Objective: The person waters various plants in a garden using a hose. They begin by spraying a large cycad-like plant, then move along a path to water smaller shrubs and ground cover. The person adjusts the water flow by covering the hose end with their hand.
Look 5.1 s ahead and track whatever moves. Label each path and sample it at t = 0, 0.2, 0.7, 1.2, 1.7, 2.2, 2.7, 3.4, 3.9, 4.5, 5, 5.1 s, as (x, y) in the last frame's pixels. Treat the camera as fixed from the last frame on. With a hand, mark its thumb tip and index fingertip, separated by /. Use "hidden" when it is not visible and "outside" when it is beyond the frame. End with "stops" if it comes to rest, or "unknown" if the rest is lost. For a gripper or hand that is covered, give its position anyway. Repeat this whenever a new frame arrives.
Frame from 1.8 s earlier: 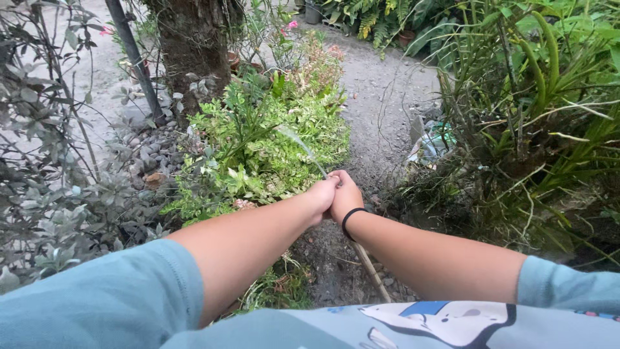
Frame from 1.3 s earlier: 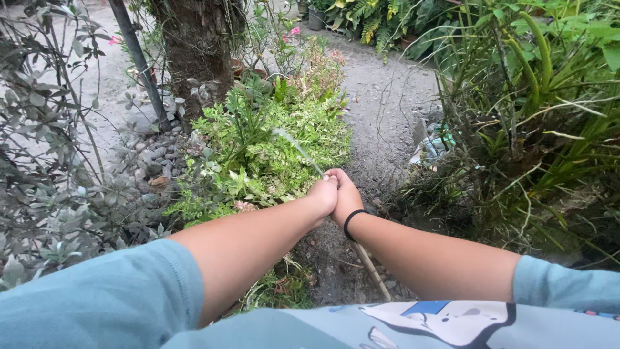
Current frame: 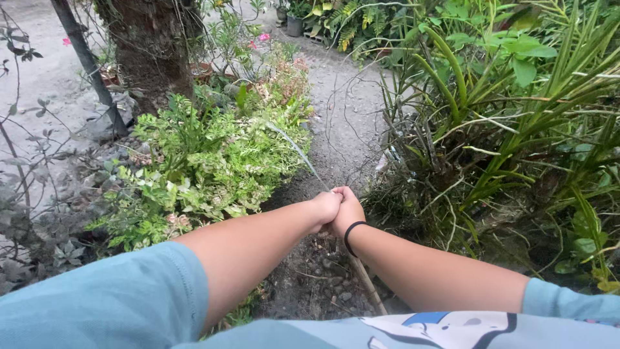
beige garden hose: (365, 279) (366, 280) (363, 276) (364, 277) (364, 275) (365, 275) (360, 276) (347, 273) (346, 275) (335, 285) (326, 294) (324, 297)
left hand: (340, 196)/(347, 200) (342, 197)/(347, 203) (345, 195)/(350, 202) (347, 196)/(352, 201) (347, 199)/(352, 202) (347, 203)/(354, 206) (337, 203)/(343, 207) (317, 199)/(320, 207) (318, 212)/(328, 215) (297, 227)/(310, 227) (279, 251)/(294, 245) (276, 257)/(289, 251)
right hand: (333, 198)/(330, 195) (336, 195)/(333, 191) (339, 194)/(334, 191) (340, 199)/(337, 194) (339, 198)/(337, 195) (337, 202)/(335, 196) (327, 207)/(324, 200) (306, 213)/(305, 200) (305, 225)/(301, 214) (292, 236)/(282, 230) (272, 264)/(263, 254) (269, 272)/(260, 262)

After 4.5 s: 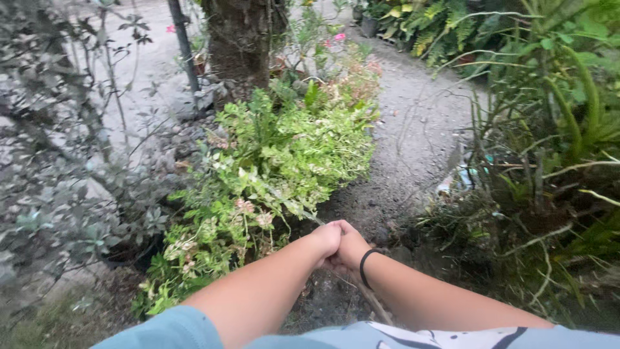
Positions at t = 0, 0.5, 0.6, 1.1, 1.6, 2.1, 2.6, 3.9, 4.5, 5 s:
beige garden hose: (369, 296) (358, 303) (355, 305) (348, 310) (363, 316) (381, 344) outside hidden hidden hidden
left hand: (339, 229)/(352, 232) (318, 249)/(333, 246) (313, 254)/(327, 251) (303, 262)/(315, 264) (321, 264)/(333, 266) (344, 288)/(358, 288) (340, 324)/(334, 346) (304, 321)/(302, 333) (314, 312)/(314, 320) (308, 310)/(308, 319)
right hand: (333, 237)/(325, 228) (309, 260)/(302, 248) (305, 267)/(297, 255) (297, 274)/(286, 266) (317, 281)/(306, 266) (333, 301)/(328, 298) (341, 325)/(340, 328) outside outside outside

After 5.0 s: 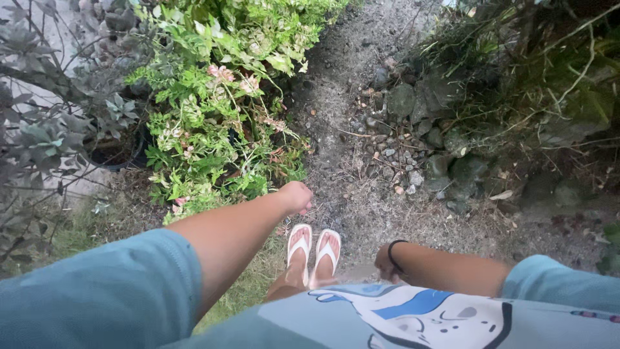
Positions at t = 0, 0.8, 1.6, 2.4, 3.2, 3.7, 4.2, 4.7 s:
beige garden hose: hidden (405, 259) (417, 252) (429, 241) (401, 139) (387, 133) (376, 129) (359, 119)
left hand: (309, 195)/(310, 202) (312, 191)/(313, 194) (295, 190)/(297, 194) (325, 174)/(327, 176) (395, 68)/(413, 97) (381, 58)/(394, 89) (369, 58)/(384, 86) (351, 64)/(362, 89)
right hand: (390, 276)/(397, 279) (371, 238)/(370, 246) (390, 250)/(395, 255) (409, 183)/(408, 187) (395, 22)/(397, 21) (375, 22)/(379, 21) (363, 23)/(367, 22) (354, 23)/(353, 24)

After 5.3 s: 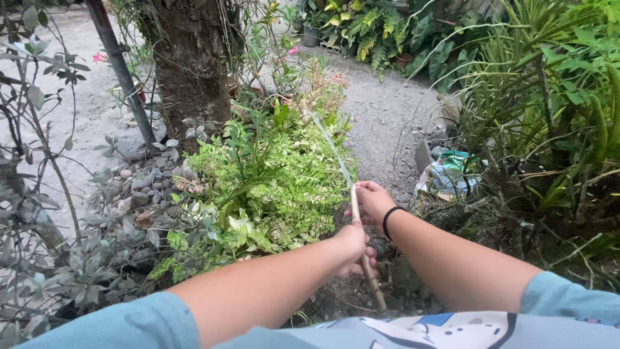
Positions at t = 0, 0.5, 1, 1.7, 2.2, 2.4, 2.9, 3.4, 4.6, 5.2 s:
beige garden hose: (368, 269) (368, 269) (373, 269) (366, 268) (361, 273) (360, 275) (361, 274) (360, 277) (350, 277) (350, 277)
left hand: (355, 221)/(366, 240) (356, 219)/(366, 238) (365, 220)/(374, 239) (355, 219)/(364, 238) (346, 224)/(356, 241) (344, 227)/(353, 242) (342, 226)/(354, 244) (339, 223)/(353, 247) (328, 225)/(343, 250) (324, 224)/(338, 246)
right hand: (358, 187)/(353, 189) (359, 186)/(354, 187) (370, 189)/(365, 189) (357, 186)/(353, 186) (337, 191)/(336, 191) (333, 193)/(333, 193) (328, 192)/(326, 192) (325, 189)/(322, 190) (311, 190)/(309, 190) (302, 190)/(301, 191)

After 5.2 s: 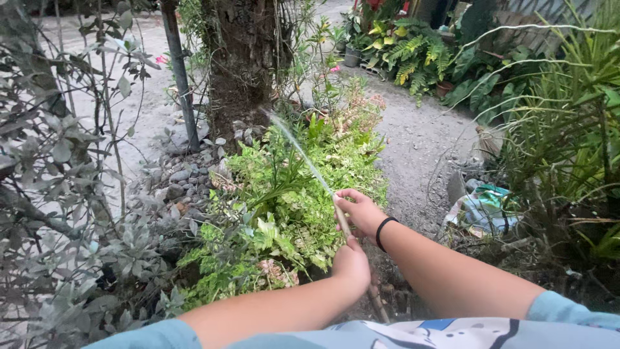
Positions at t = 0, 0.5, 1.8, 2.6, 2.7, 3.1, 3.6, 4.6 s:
beige garden hose: (373, 292) (364, 294) (360, 290) (354, 292) (353, 291) (350, 291) (353, 294) (371, 295)
left hand: (351, 236)/(362, 259) (342, 240)/(354, 259) (339, 234)/(353, 259) (330, 237)/(345, 259) (329, 237)/(344, 258) (326, 238)/(341, 259) (330, 238)/(344, 260) (351, 240)/(365, 266)
right hand: (335, 199)/(333, 200) (327, 201)/(325, 201) (323, 198)/(320, 196) (311, 200)/(309, 200) (311, 200)/(308, 200) (308, 201)/(307, 201) (315, 201)/(313, 201) (336, 203)/(336, 203)

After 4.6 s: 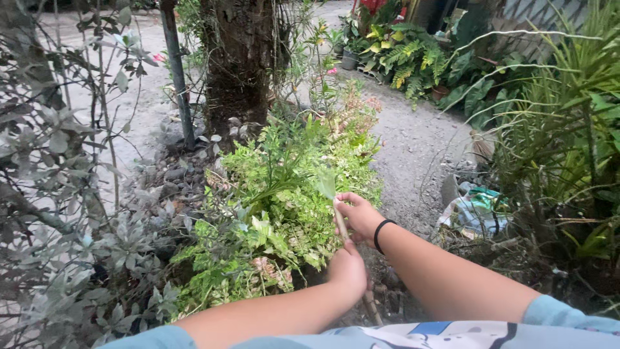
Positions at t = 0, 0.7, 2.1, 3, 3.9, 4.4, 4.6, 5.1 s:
beige garden hose: (368, 296) (378, 299) (391, 298) (385, 297) (375, 294) stops
left hand: (349, 241)/(363, 267) (361, 240)/(374, 270) (379, 238)/(390, 267) (373, 237)/(383, 263) (362, 236)/(371, 262) stops
right hand: (336, 204)/(335, 204) (348, 202)/(347, 202) (371, 200)/(371, 200) (365, 200)/(364, 200) (353, 198)/(354, 199) (355, 197)/(357, 197) (353, 196)/(356, 196) (349, 197)/(352, 200)

